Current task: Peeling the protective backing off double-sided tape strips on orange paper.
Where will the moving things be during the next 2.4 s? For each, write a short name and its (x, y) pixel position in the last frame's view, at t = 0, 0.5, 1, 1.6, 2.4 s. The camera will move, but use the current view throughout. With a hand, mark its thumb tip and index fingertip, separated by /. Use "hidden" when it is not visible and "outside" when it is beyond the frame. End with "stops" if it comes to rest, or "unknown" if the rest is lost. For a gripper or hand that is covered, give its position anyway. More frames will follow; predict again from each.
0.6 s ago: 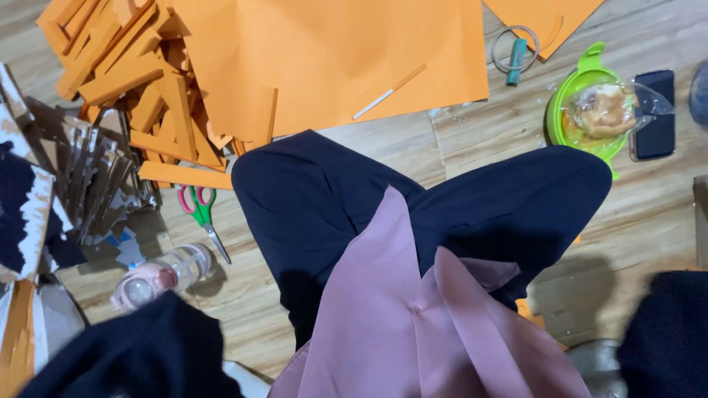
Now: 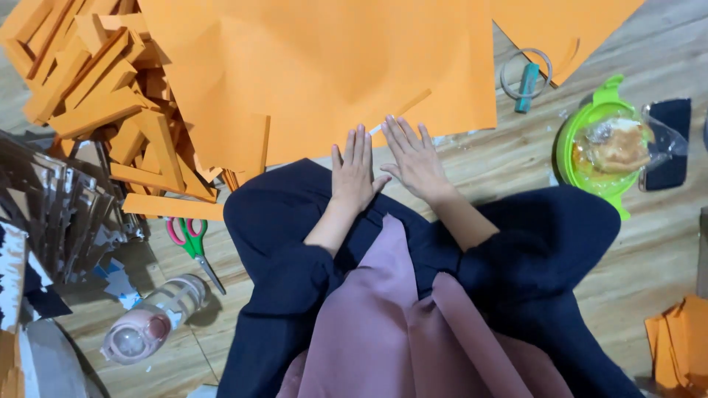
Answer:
left hand: (392, 179)/(369, 137) (354, 142)/(349, 139) stops
right hand: (381, 168)/(383, 126) (372, 144)/(370, 140) (358, 135)/(360, 141) stops

